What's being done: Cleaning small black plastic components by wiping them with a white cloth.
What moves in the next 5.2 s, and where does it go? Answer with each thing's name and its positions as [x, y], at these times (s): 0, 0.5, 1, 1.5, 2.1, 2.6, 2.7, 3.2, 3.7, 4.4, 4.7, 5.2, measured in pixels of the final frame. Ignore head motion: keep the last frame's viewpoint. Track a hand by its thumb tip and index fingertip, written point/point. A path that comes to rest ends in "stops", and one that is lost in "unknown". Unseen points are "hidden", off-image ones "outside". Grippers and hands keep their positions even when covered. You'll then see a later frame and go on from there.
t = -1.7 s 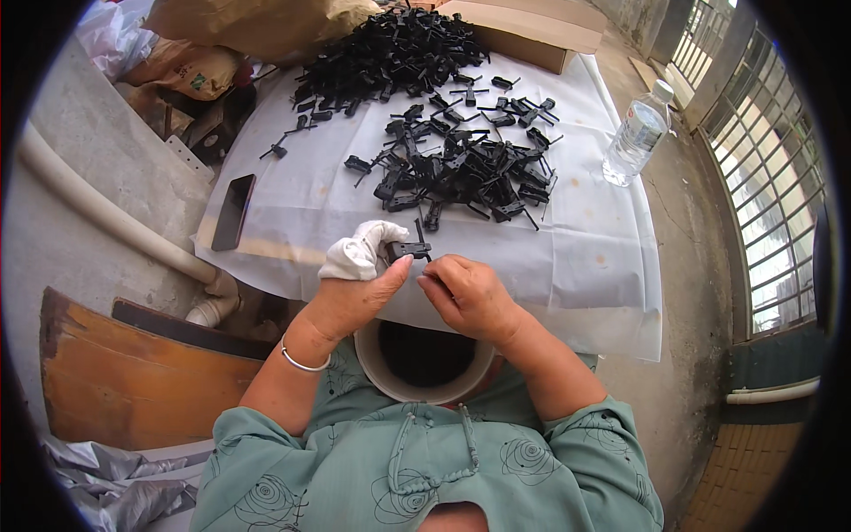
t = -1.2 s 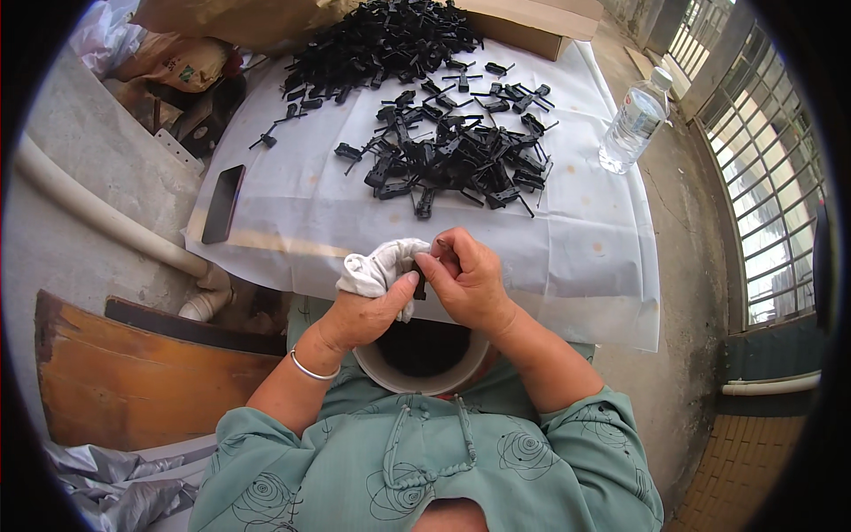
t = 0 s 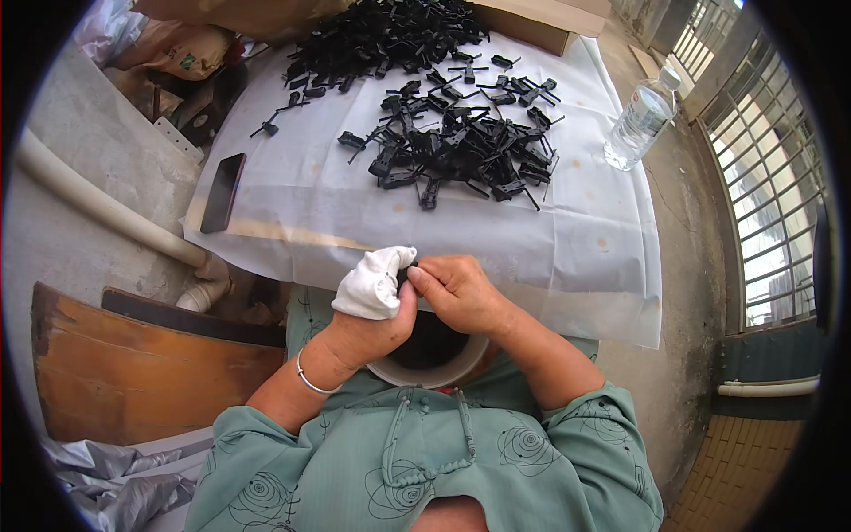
black plastic component: [429, 194] [429, 194] [429, 194] [436, 196] [445, 198] [446, 241] [443, 243] [426, 242] [420, 246] [410, 244] [407, 248] [399, 268]
left hand: [411, 280]/[410, 254] [407, 266]/[414, 240] [408, 278]/[416, 257] [423, 207]/[435, 185] [443, 213]/[446, 182] [443, 253]/[446, 228] [442, 254]/[444, 228] [429, 253]/[433, 225] [426, 253]/[424, 226] [406, 248]/[418, 220] [412, 264]/[422, 244] [407, 279]/[409, 257]
right hand: [416, 271]/[424, 284] [423, 271]/[424, 256] [414, 274]/[422, 283] [454, 233]/[468, 245] [445, 243]/[455, 231] [448, 236]/[460, 234] [452, 233]/[461, 235] [431, 239]/[432, 256] [428, 245]/[426, 262] [439, 264]/[443, 257] [429, 253]/[440, 261] [410, 267]/[418, 284]

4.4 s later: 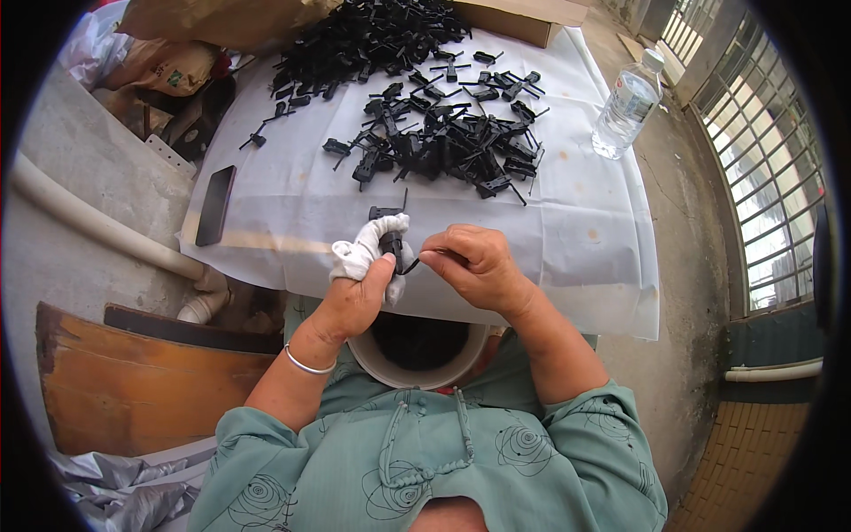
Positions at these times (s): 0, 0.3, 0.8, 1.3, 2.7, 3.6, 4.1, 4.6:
black plastic component: [392, 250] [391, 254] [384, 274] hidden hidden hidden hidden hidden
black plastic component: [384, 213] [384, 213] [384, 213] [386, 215] [406, 254] [394, 251] [395, 251] [398, 298]
left hand: [389, 254]/[400, 225] [396, 269]/[406, 248] [392, 285]/[393, 263] [381, 228]/[379, 205] [407, 268]/[404, 236] [397, 262]/[409, 238] [400, 266]/[412, 242] [388, 210]/[366, 179]
right hand: [423, 268]/[426, 261] [412, 258]/[424, 265] [395, 273]/[404, 288] [420, 244]/[433, 246] [408, 257]/[413, 270] [408, 265]/[419, 269] [409, 260]/[421, 272] [433, 242]/[445, 263]

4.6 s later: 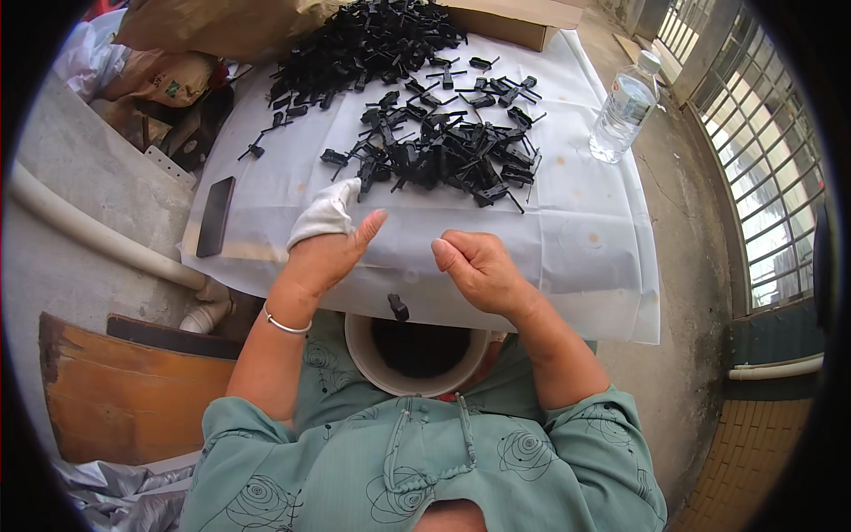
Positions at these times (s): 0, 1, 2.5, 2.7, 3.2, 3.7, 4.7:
black plastic component: [366, 176] [397, 247] [394, 259] [403, 265] hidden hidden hidden
black plastic component: hidden [376, 198] [376, 198] [376, 198] [380, 195] [413, 244] [413, 259]
left hand: [386, 219]/[364, 188] [403, 249]/[389, 221] [404, 273]/[413, 251] [408, 277]/[412, 253] [379, 206]/[373, 181] [397, 246]/[393, 227] [415, 272]/[414, 244]
right hand: [431, 251]/[443, 271] [406, 295]/[405, 282] [416, 264]/[426, 273] [410, 265]/[421, 278] [429, 246]/[440, 255] [416, 257]/[425, 259] [418, 262]/[424, 275]

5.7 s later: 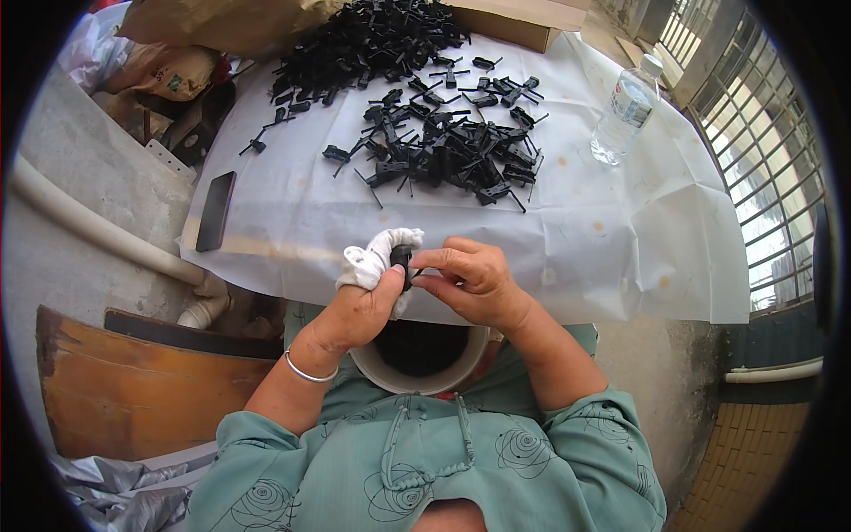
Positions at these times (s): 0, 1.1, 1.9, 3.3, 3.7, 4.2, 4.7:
black plastic component: [387, 174] [393, 171] [405, 239] [391, 235] [409, 259] [408, 262] [382, 289]
left hand: [398, 264]/[410, 237] [385, 176]/[391, 156] [411, 246]/[400, 223] [398, 247]/[395, 213] [409, 268]/[420, 235] [411, 274]/[415, 249] [382, 202]/[373, 186]
right hand: [421, 279]/[423, 266] [441, 234]/[447, 250] [416, 269]/[424, 285] [430, 265]/[429, 250] [425, 267]/[434, 259] [415, 263]/[428, 275] [431, 246]/[443, 263]

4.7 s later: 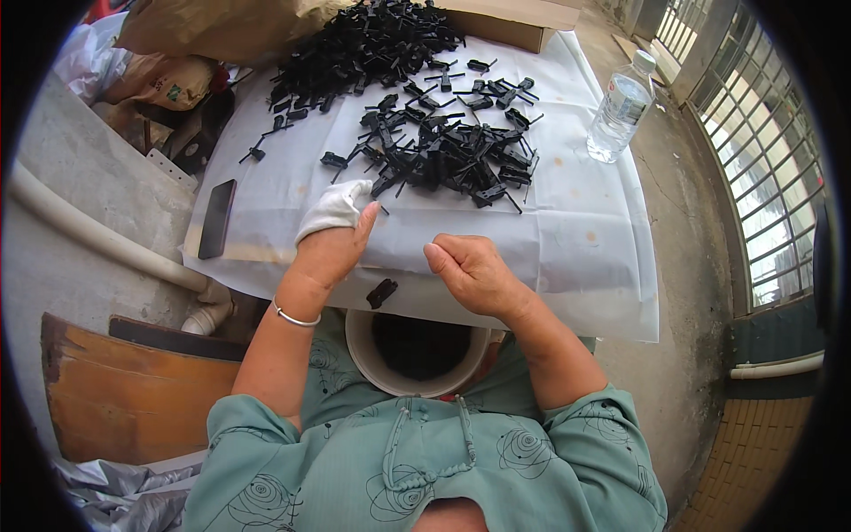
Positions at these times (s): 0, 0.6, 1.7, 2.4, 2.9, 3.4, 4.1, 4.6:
black plastic component: [383, 185] [429, 256] [413, 261] [404, 256] [413, 261] hidden hidden hidden
black plastic component: [488, 196] [488, 196] [488, 196] [488, 196] [488, 196] [487, 195] [419, 245] [426, 263]
left hand: [381, 207]/[372, 191] [394, 252]/[396, 234] [418, 272]/[414, 241] [407, 269]/[417, 246] [416, 273]/[422, 248] [412, 300]/[417, 270] [414, 252]/[416, 232] [421, 272]/[426, 250]
right hand: [429, 249]/[441, 266] [437, 249]/[433, 237] [423, 262]/[425, 276] [424, 265]/[437, 264] [422, 267]/[432, 275] [499, 200]/[505, 187] [415, 284]/[427, 270] [428, 255]/[444, 252]

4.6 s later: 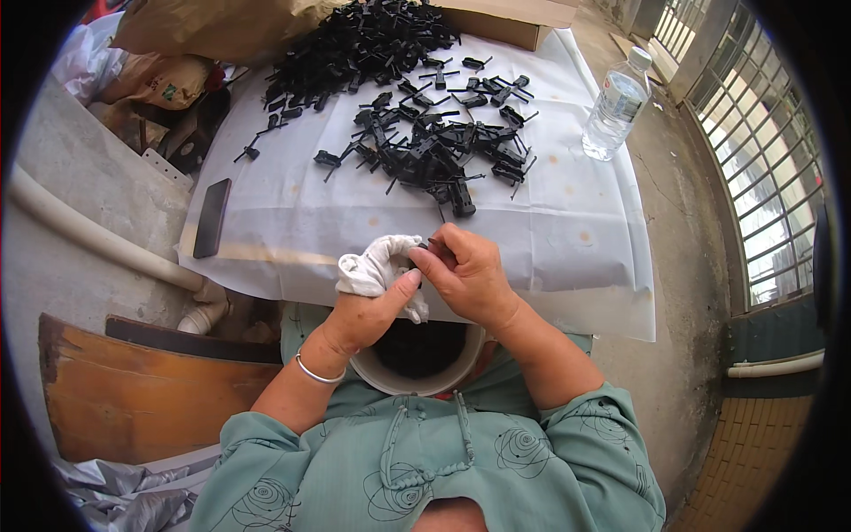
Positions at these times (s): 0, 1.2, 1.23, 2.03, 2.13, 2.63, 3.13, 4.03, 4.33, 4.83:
black plastic component: [418, 262] [398, 260] [402, 264] hidden hidden hidden hidden hidden hidden hidden
black plastic component: [460, 199] [460, 199] [460, 199] [463, 199] [465, 200] [408, 248] [400, 258] [426, 278] [410, 258] [405, 260]
black plastic component: hidden hidden hidden hidden hidden [421, 243] [477, 210] stops
left hand: [413, 271]/[419, 249] [400, 272]/[411, 242] [403, 276]/[417, 247] [414, 276]/[410, 248] [415, 270]/[413, 249] [421, 257]/[420, 225] [403, 268]/[396, 239] [420, 290]/[427, 248] [414, 279]/[416, 247] [405, 272]/[407, 243]
right hand: [420, 254]/[436, 251] [412, 276]/[425, 270] [412, 276]/[426, 271] [466, 207]/[481, 204] [468, 208]/[483, 200] [430, 258]/[426, 228] [437, 242]/[450, 230] [409, 273]/[428, 255] [430, 254]/[440, 250] [407, 260]/[406, 278]

